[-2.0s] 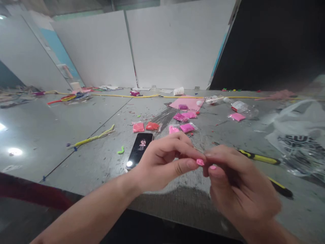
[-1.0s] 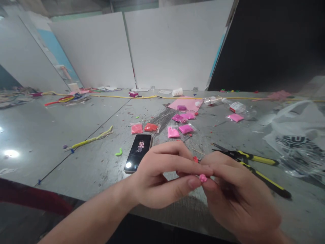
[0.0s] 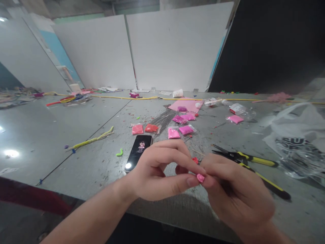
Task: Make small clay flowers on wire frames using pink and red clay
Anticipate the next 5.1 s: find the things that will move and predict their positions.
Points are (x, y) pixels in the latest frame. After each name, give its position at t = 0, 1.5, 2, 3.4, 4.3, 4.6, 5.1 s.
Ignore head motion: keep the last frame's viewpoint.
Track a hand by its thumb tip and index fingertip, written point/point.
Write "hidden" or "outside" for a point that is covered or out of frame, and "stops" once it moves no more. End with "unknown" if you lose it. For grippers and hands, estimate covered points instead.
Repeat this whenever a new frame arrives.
small pink clay petal: (201, 178) (195, 163) (176, 178) (170, 185) stops
lump of pink clay: hidden hidden hidden (183, 153) (172, 162) (172, 165) hidden
left hand: (201, 187)/(205, 180) (194, 172)/(202, 168) (171, 180)/(179, 179) (186, 157)/(183, 152) (180, 155)/(180, 153) (185, 151)/(179, 158) (187, 158)/(180, 165)
right hand: (198, 177)/(197, 181) (200, 167)/(200, 165) (212, 149)/(206, 154) (188, 154)/(187, 156) (190, 148)/(189, 153) (183, 160)/(186, 163) (188, 163)/(177, 158)

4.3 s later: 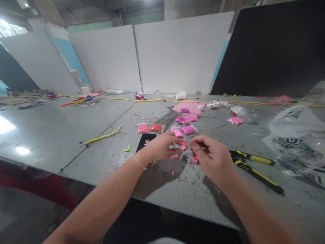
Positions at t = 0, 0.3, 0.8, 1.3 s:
left hand: (182, 150)/(182, 149) (186, 145)/(181, 151) (187, 149)/(182, 155) (184, 156)/(180, 158)
right hand: (190, 142)/(189, 147) (184, 151)/(186, 154) (188, 153)/(179, 148) (185, 155)/(181, 152)

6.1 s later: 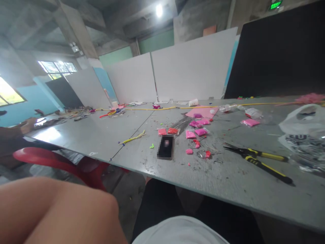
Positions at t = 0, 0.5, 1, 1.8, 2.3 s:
small pink clay petal: hidden hidden (237, 140) (203, 141) (203, 140)

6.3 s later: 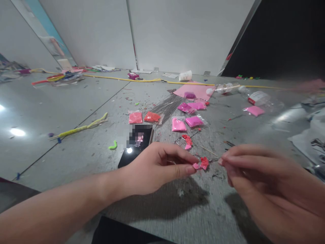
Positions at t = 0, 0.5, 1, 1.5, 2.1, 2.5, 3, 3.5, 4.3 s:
small pink clay petal: (196, 166) (198, 161) (204, 163) (227, 149) (241, 137) (249, 139) hidden hidden hidden
lump of pink clay: hidden hidden hidden hidden hidden hidden hidden (190, 155) (187, 146)
left hand: (200, 172)/(199, 167) (202, 167)/(201, 162) (203, 178)/(207, 153) (196, 168)/(194, 165) (196, 167)/(193, 158) (188, 160)/(188, 164) (178, 170)/(177, 167) (194, 162)/(194, 153) (183, 152)/(182, 150)
right hand: (229, 167)/(225, 162) (206, 174)/(203, 168) (210, 168)/(207, 169) (229, 152)/(228, 148) (244, 135)/(241, 139) (253, 141)/(252, 138) (184, 195)/(179, 200) (197, 166)/(192, 157) (224, 151)/(217, 160)

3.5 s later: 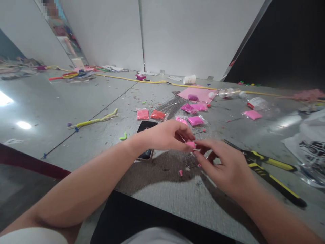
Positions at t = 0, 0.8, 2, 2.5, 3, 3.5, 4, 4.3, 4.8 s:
small pink clay petal: hidden hidden hidden (212, 136) (213, 136) (215, 137) (220, 136) (218, 134) (219, 136)
wire frame with red clay flower: (200, 159) (200, 159) (200, 130) (202, 135) (204, 135) (205, 136) (211, 134) stops
left hand: (194, 149)/(195, 143) (185, 144)/(184, 142) (192, 130)/(194, 135) (196, 132)/(199, 132) (199, 133)/(203, 134) (200, 134)/(203, 133) (210, 137)/(208, 128) (210, 136)/(202, 128) (214, 140)/(204, 133)
right hand: (197, 153)/(193, 146) (218, 140)/(213, 149) (255, 128)/(253, 128) (211, 137)/(217, 136) (212, 136)/(218, 135) (214, 137)/(219, 136) (218, 138)/(221, 138) (218, 137)/(218, 137) (216, 138)/(217, 139)

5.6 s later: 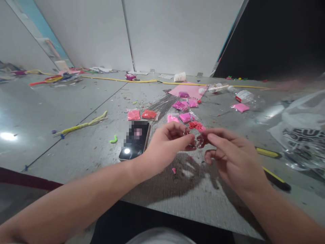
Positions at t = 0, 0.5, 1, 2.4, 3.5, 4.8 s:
small pink clay petal: (174, 170) (173, 171) hidden (199, 135) (198, 137) (184, 168)
wire frame with red clay flower: (195, 130) (178, 122) (178, 123) (191, 131) (192, 132) (188, 163)
left hand: (198, 135)/(187, 134) (188, 128)/(174, 127) (187, 128)/(173, 125) (201, 139)/(187, 131) (200, 141)/(193, 130) (184, 163)/(189, 156)
right hand: (207, 133)/(202, 136) (170, 176)/(180, 180) (177, 168)/(181, 174) (199, 138)/(199, 138) (198, 138)/(198, 140) (226, 118)/(224, 119)

